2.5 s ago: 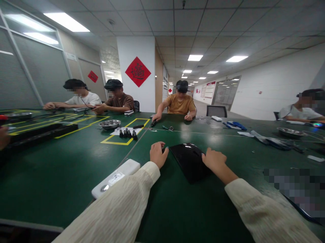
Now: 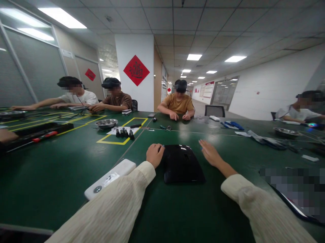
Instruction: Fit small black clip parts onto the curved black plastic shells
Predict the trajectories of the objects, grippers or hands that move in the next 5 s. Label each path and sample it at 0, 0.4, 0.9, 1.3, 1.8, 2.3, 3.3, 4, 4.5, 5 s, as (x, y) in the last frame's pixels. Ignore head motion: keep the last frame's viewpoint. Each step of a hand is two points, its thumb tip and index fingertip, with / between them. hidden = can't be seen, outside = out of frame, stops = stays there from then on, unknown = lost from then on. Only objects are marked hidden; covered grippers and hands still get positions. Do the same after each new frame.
small black clip part: hidden hidden (169, 151) (176, 162) (177, 160) (175, 158) (177, 155) (180, 157) (184, 151) (186, 145)
left hand: (162, 147)/(164, 150) (161, 147)/(159, 143) (173, 156)/(170, 144) (179, 170)/(182, 156) (181, 182)/(182, 154) (179, 168)/(178, 152) (176, 163)/(178, 152) (177, 164)/(180, 156) (176, 157)/(180, 152) (174, 158)/(177, 157)
right hand: (203, 149)/(199, 143) (193, 152)/(190, 148) (187, 157)/(181, 148) (181, 162)/(177, 160) (181, 162)/(181, 161) (180, 164)/(177, 158) (183, 161)/(179, 151) (183, 162)/(181, 152) (185, 157)/(187, 156) (186, 150)/(189, 151)

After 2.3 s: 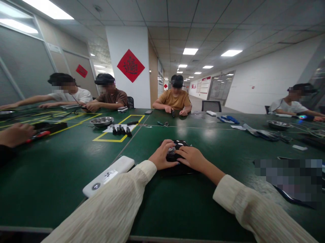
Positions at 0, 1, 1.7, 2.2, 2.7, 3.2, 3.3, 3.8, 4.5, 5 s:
small black clip part: (173, 153) (175, 150) (178, 151) (182, 146) (184, 140) (182, 139) (182, 139) (182, 141) (179, 144) (179, 144)
left hand: (177, 162)/(176, 147) (174, 157)/(175, 147) (175, 158)/(178, 150) (174, 152)/(178, 147) (172, 153)/(174, 152) (172, 155)/(174, 153) (172, 155)/(174, 154) (172, 154)/(176, 150) stops
right hand: (178, 159)/(175, 153) (181, 155)/(176, 146) (180, 156)/(179, 147) (183, 151)/(184, 150) (183, 145)/(186, 146) (182, 146)/(185, 148) (182, 146)/(185, 149) (182, 149)/(186, 150) (182, 149)/(185, 150) (195, 147)/(193, 140)

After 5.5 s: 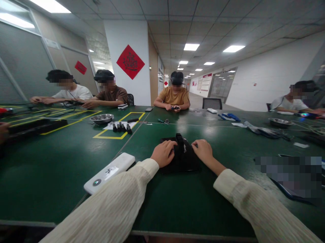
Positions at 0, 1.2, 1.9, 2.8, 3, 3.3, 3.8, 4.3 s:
curved black plastic shell: (179, 156) (178, 157) (177, 156) (187, 145) (193, 142) (181, 141) (176, 145) (176, 146)
small black clip part: (180, 142) (179, 139) (180, 141) (195, 136) (194, 140) (193, 146) (186, 147) (189, 150)
left hand: (173, 151)/(177, 147) (175, 149)/(175, 154) (160, 137)/(161, 143) (159, 138)/(160, 143) (164, 139)/(165, 145) (167, 141)/(166, 148) (169, 143)/(168, 149) (169, 143)/(169, 149)
right hand: (194, 144)/(193, 146) (177, 150)/(179, 154) (177, 146)/(176, 142) (199, 135)/(198, 131) (200, 136)/(195, 137) (191, 142)/(188, 143) (187, 144)/(182, 148) (186, 145)/(182, 151)

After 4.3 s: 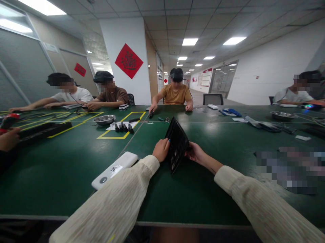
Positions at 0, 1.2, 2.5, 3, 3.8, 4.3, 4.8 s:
small black clip part: (189, 147) (184, 144) stops

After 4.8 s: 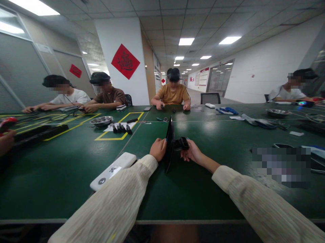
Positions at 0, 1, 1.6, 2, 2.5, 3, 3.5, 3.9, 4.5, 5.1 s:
right hand: (186, 139)/(179, 148) (185, 143)/(181, 143) (183, 143)/(181, 143) (183, 143)/(180, 143) (183, 143)/(180, 143) (183, 142)/(180, 143) (184, 143)/(181, 143) (183, 143)/(181, 143) (183, 142)/(180, 143) (184, 145)/(181, 143)

